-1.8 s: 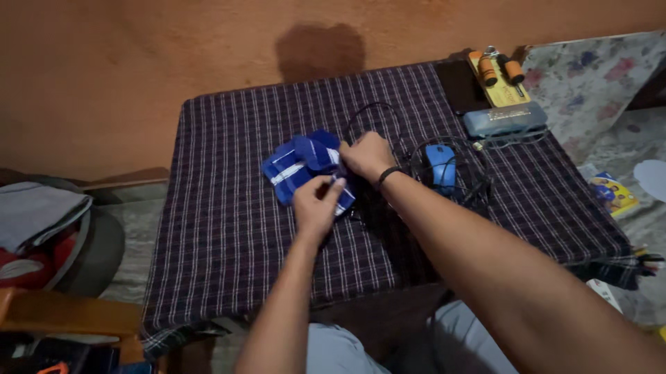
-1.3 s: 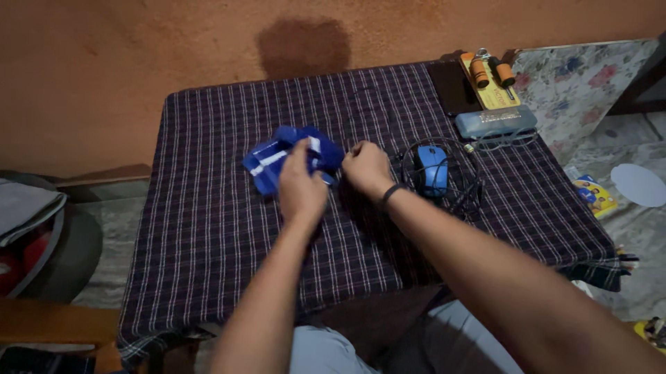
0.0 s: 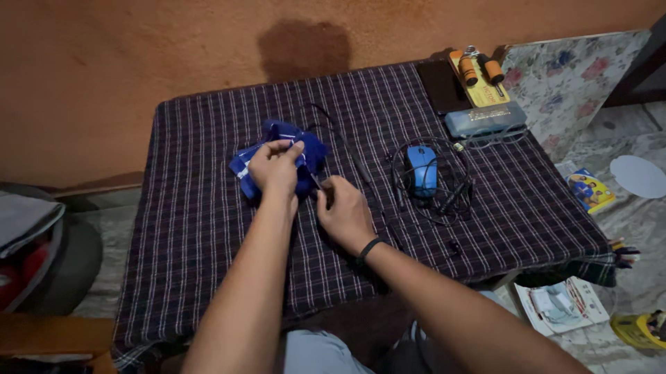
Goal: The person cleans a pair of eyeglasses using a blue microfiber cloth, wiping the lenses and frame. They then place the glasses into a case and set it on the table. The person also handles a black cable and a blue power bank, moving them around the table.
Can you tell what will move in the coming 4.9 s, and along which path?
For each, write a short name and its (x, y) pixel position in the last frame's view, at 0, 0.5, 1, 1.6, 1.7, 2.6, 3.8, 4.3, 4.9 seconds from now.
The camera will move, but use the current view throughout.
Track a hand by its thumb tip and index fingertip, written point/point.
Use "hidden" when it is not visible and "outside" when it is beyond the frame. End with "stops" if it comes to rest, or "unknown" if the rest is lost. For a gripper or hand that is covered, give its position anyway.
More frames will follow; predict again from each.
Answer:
black neckband earphones: (352, 158) (348, 162) (353, 167) (351, 164) (338, 170) (318, 186) (345, 168) (353, 178) (364, 180)
right hand: (321, 192)/(325, 189) (354, 199)/(354, 193) (319, 199)/(321, 195) (309, 192)/(314, 193) (312, 211)/(316, 210) (313, 211)/(321, 213) (310, 199)/(319, 198) (324, 212)/(331, 210) (307, 189)/(310, 192)

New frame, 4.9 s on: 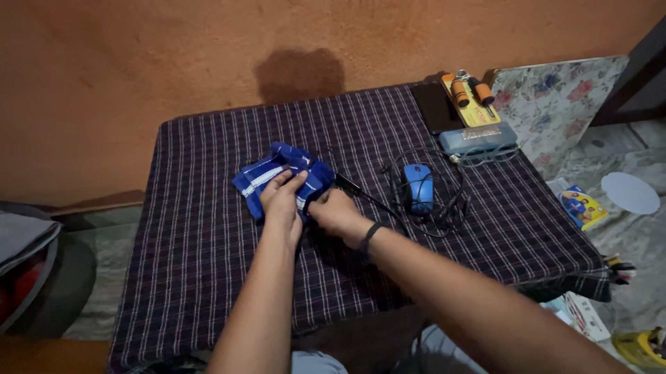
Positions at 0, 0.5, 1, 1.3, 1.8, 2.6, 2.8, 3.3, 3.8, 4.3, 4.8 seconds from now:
blue cloth with white stripes: (282, 180) (277, 180) (279, 179) (279, 179) (278, 179) (278, 175) (282, 172) (293, 175) (290, 183) (240, 188) (283, 222)
black neckband earphones: (364, 196) (364, 208) (380, 214) (386, 215) (386, 223) (384, 229) (389, 228) (418, 228) (424, 231) (421, 232) (421, 235)
left hand: (303, 173)/(294, 168) (303, 174)/(291, 173) (301, 175)/(292, 170) (315, 183)/(307, 170) (308, 175)/(301, 169) (298, 165)/(288, 169) (287, 156)/(283, 172) (295, 170)/(251, 159) (272, 172)/(253, 178) (211, 167)/(197, 175) (281, 198)/(238, 183)
right hand: (308, 205)/(311, 208) (310, 217)/(316, 222) (318, 199)/(326, 208) (316, 203)/(323, 203) (322, 236)/(333, 240) (346, 258)/(351, 255) (344, 253)/(353, 253) (355, 236)/(361, 235) stops

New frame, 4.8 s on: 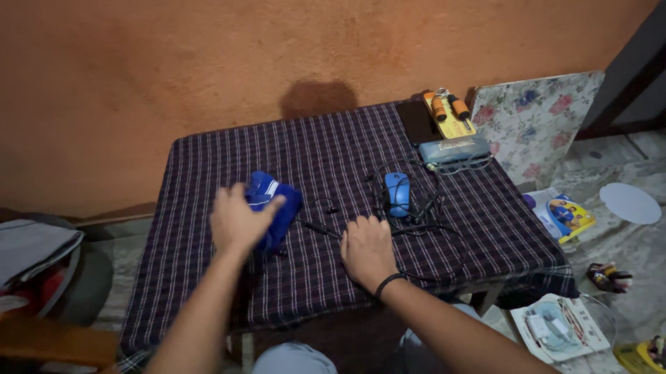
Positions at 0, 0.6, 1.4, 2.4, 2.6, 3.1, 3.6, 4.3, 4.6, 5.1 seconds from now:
black neckband earphones: (402, 234) (404, 236) (402, 238) (348, 236) (348, 236) (347, 237) (356, 232) (357, 210) (365, 215) (371, 201)
left hand: (278, 203)/(242, 192) (294, 221)/(286, 223) (280, 253)/(274, 250) (304, 194)/(298, 172) (314, 195)/(303, 171) (302, 170)/(301, 159) (264, 99)/(255, 88) (201, 113)/(186, 110) (311, 140)/(300, 131) (370, 238)/(370, 228)
right hand: (344, 234)/(350, 236) (346, 235)/(354, 230) (329, 214)/(336, 200) (335, 195)/(328, 188) (334, 195)/(327, 188) (351, 221)/(353, 195) (375, 231)/(377, 219) (426, 197)/(424, 219) (408, 208)/(402, 219) (389, 226)/(378, 234)

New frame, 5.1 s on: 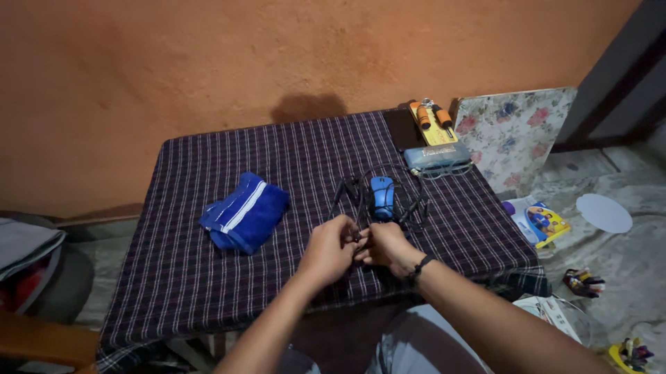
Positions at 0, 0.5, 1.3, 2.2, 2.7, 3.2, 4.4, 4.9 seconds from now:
black neckband earphones: (354, 205) (350, 206) (380, 132) (375, 132) (373, 127) (368, 128) (364, 126) (363, 126)
left hand: (352, 240)/(352, 230) (333, 215)/(317, 209) (370, 150)/(362, 168) (359, 141)/(349, 138) (379, 150)/(360, 144) (384, 159)/(359, 145) (383, 158)/(358, 145) (380, 155)/(366, 142)
right hand: (371, 230)/(360, 237) (360, 208)/(359, 217) (379, 108)/(376, 113) (390, 145)/(400, 144) (387, 127)/(398, 123) (388, 131)/(398, 127) (372, 137)/(379, 133) (379, 137)/(373, 128)

